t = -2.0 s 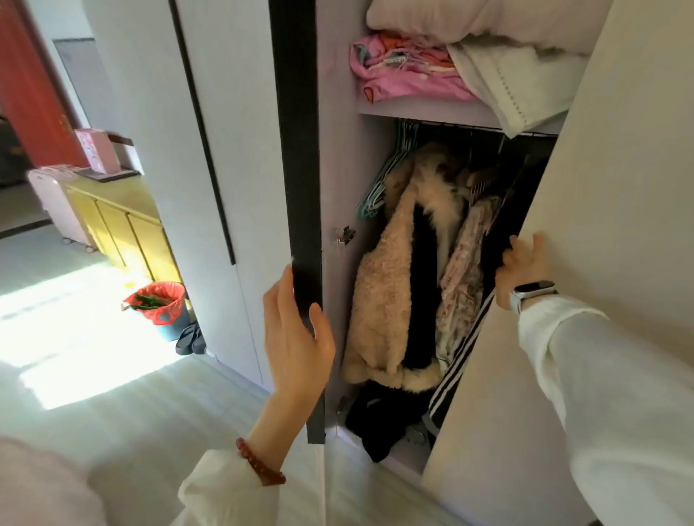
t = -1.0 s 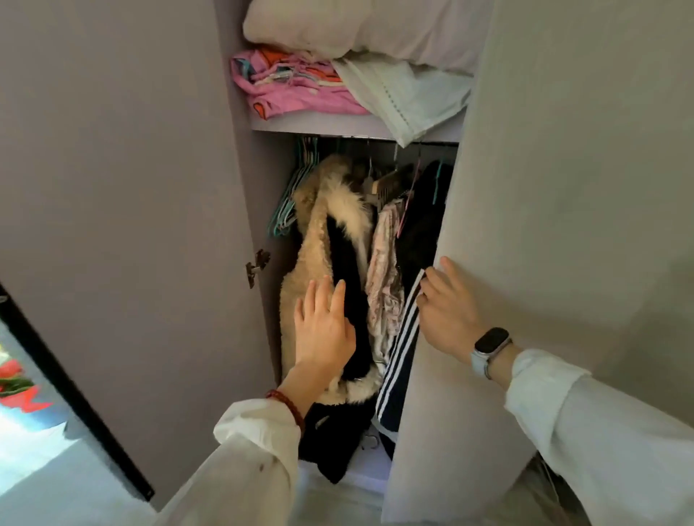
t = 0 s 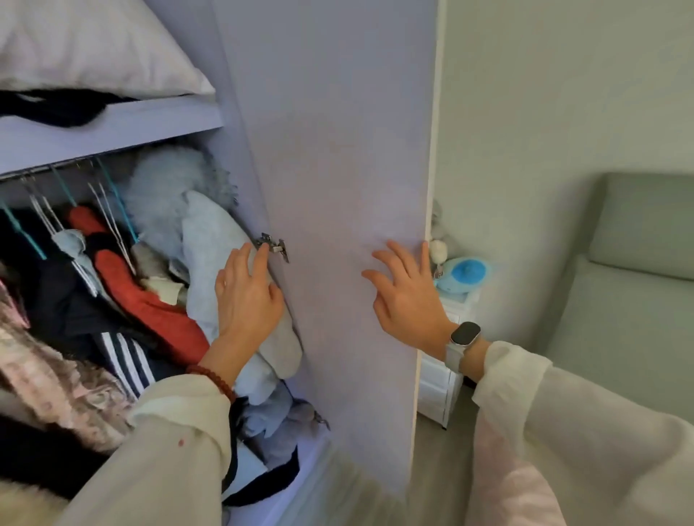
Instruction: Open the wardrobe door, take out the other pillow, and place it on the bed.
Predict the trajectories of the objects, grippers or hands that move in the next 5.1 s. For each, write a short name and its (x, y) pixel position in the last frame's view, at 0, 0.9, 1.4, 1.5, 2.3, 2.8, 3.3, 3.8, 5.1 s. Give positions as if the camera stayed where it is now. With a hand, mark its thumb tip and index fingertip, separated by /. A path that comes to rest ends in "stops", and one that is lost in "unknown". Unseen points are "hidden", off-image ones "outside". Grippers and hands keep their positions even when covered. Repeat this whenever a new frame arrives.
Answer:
plain wardrobe door: (342, 206) outside stops
cartoon-print pillow: (76, 49) outside outside outside outside (162, 380) outside outside hidden
left hand: (267, 284)/(259, 245) outside outside outside outside (117, 276)/(122, 252) outside outside unknown
right hand: (386, 293)/(373, 273) (93, 93)/(75, 17) outside outside outside (242, 179)/(218, 175) (250, 446)/(224, 454) outside outside

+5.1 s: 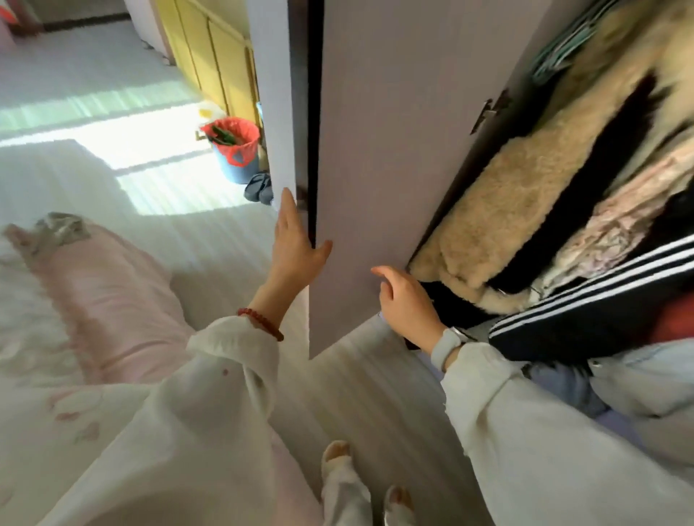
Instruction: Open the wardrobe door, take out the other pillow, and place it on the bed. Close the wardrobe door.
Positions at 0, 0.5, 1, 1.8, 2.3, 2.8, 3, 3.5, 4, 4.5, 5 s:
wardrobe door with black handle: (396, 146) (432, 171) (638, 165) (644, 124) stops
plain wardrobe door: hidden hidden hidden hidden outside outside outside outside outside (627, 348) (627, 348)
left hand: (331, 241)/(290, 192) (385, 299)/(383, 246) (594, 338)/(640, 276) outside outside outside outside outside (693, 257)/(684, 241) (374, 326)/(362, 314) outside
right hand: (383, 281)/(373, 266) (459, 306)/(451, 273) (671, 313)/outside outside outside outside outside outside (684, 321)/(693, 286) (428, 330)/(414, 317) (215, 433)/(197, 433)

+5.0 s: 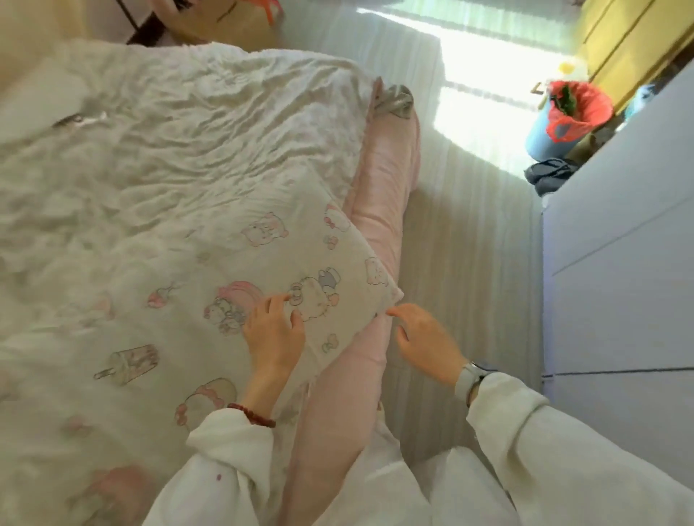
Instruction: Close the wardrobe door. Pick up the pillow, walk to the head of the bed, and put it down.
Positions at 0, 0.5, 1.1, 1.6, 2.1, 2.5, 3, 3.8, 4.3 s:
cartoon-print pillow: (190, 342) (197, 320) (196, 331) outside outside outside outside outside outside
left hand: (292, 310)/(286, 296) (162, 270)/(122, 253) (135, 295)/(121, 308) outside outside outside outside outside outside
right hand: (399, 323)/(386, 310) (204, 260)/(193, 226) (177, 262)/(182, 259) outside unknown

